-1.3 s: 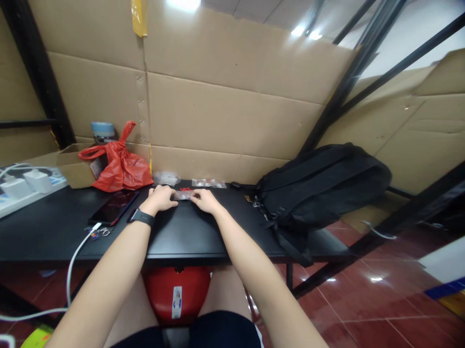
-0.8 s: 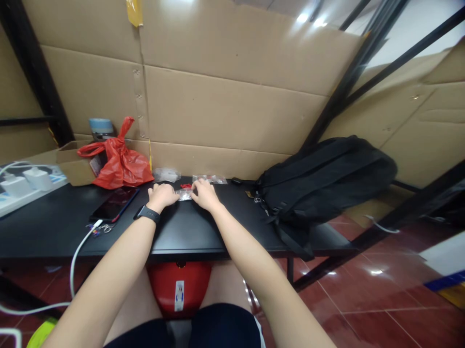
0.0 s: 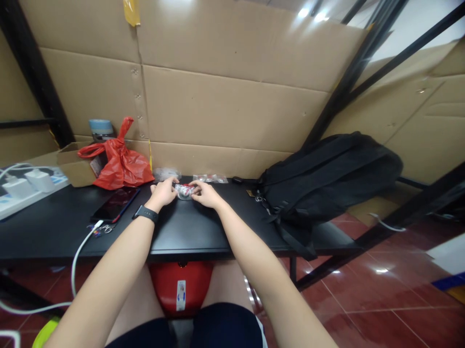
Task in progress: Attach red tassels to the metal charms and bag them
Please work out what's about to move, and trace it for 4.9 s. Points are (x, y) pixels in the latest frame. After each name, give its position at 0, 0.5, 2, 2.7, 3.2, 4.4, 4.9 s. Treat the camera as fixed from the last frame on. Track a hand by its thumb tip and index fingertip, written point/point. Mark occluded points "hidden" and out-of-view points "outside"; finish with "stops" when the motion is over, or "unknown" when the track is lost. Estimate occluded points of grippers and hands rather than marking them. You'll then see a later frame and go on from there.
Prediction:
clear plastic bag with charm: (185, 191) (187, 191) (228, 187) (230, 186) (228, 183) (227, 181) hidden
left hand: (175, 193)/(179, 185) (180, 193)/(181, 182) (186, 192)/(187, 181) (187, 192)/(189, 183) (187, 195)/(190, 189) stops
right hand: (192, 196)/(188, 187) (193, 192)/(193, 183) (230, 188)/(236, 185) (233, 187)/(236, 185) (234, 191)/(228, 185) (228, 186)/(229, 182) (215, 187)/(213, 180)

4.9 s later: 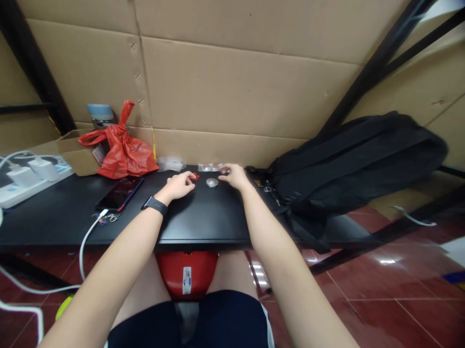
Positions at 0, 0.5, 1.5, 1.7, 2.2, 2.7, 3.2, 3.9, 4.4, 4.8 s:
round metal charm: (211, 182) (211, 181) (201, 179) (197, 176) (193, 175) (193, 174) (194, 174) (196, 179) (193, 191) (190, 191)
left hand: (193, 186)/(197, 181) (187, 185)/(191, 177) (189, 178)/(190, 182) (193, 177)/(191, 177) (193, 176)/(193, 176) (193, 176)/(194, 176) (193, 174)/(193, 174) (198, 181)/(198, 182) (197, 189)/(195, 186) (184, 182)/(192, 172)
right hand: (221, 176)/(219, 170) (208, 186)/(209, 178) (200, 187)/(199, 176) (197, 185)/(197, 172) (192, 184)/(194, 170) (191, 184)/(195, 169) (193, 172)/(196, 177) (197, 175)/(197, 180) (211, 188)/(211, 182) (210, 183)/(211, 177)

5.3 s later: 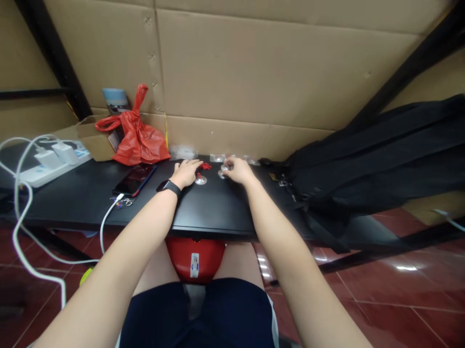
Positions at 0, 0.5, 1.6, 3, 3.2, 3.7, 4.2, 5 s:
left hand: (194, 172)/(204, 162) (196, 169)/(200, 166) (206, 164)/(206, 161) (209, 163)/(207, 152) stops
right hand: (224, 172)/(224, 165) (221, 173)/(221, 166) (207, 167)/(209, 157) (210, 168)/(210, 155) stops

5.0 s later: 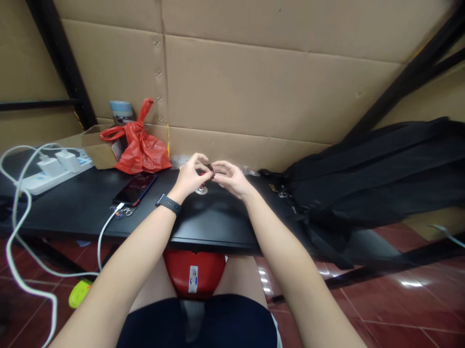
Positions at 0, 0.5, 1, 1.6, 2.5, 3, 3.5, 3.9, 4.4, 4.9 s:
left hand: (212, 174)/(209, 163) (212, 170)/(214, 170) (210, 170)/(208, 161) (212, 170)/(214, 169) (211, 170)/(214, 171) (211, 171)/(212, 173) (214, 171)/(213, 173) (215, 172)/(209, 168) (214, 170)/(207, 164) (214, 177)/(213, 175)
right hand: (214, 180)/(213, 167) (217, 175)/(216, 165) (216, 177)/(215, 165) (215, 176)/(215, 166) (215, 176)/(214, 166) (213, 178)/(211, 165) (212, 180)/(210, 165) (212, 179)/(212, 168) (214, 173)/(213, 170) (213, 170)/(214, 174)

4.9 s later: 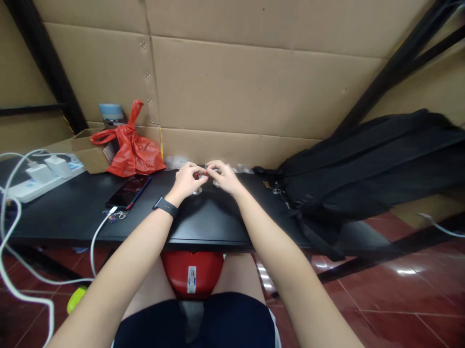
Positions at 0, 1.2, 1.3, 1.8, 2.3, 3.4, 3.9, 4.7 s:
round metal charm: (197, 190) (192, 190) (194, 191) (200, 177) (200, 176) (210, 169) (206, 180) (203, 185)
red tassel: (203, 175) (188, 181) (188, 180) (200, 175) (203, 175) hidden hidden hidden
small clear plastic bag: hidden hidden hidden hidden (179, 163) (189, 171) (192, 180) (195, 181)
left hand: (207, 177)/(207, 175) (184, 180)/(186, 181) (184, 179)/(185, 181) (199, 178)/(197, 178) (198, 180)/(197, 177) (192, 177)/(189, 178) (196, 197)/(202, 189) (195, 197)/(200, 193)
right hand: (205, 170)/(207, 174) (194, 191)/(193, 189) (195, 189)/(195, 190) (199, 176)/(203, 175) (198, 184)/(198, 172) (207, 174)/(211, 168) (203, 184)/(209, 176) (205, 192)/(209, 188)

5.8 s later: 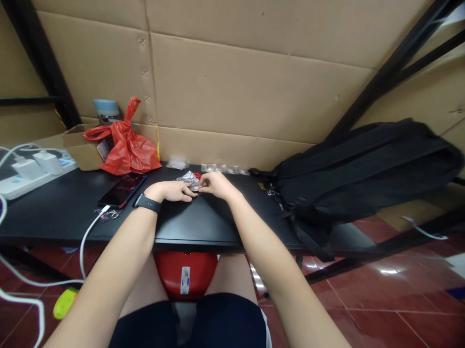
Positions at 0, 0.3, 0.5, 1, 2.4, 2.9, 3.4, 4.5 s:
small clear plastic bag: (190, 182) (189, 182) (192, 183) (193, 185) (191, 179) (230, 163) (232, 172) (238, 172)
left hand: (190, 201)/(197, 199) (191, 201)/(196, 200) (192, 199)/(195, 200) (178, 187)/(187, 187) (183, 182)/(186, 174) (189, 181)/(191, 172) (197, 189)/(200, 186) (197, 187)/(203, 184)
right hand: (201, 192)/(201, 189) (197, 191)/(196, 187) (196, 186)/(196, 180) (201, 185)/(195, 187) (196, 187)/(194, 176) (234, 168)/(239, 160) (231, 173)/(233, 170) (215, 183)/(216, 178)

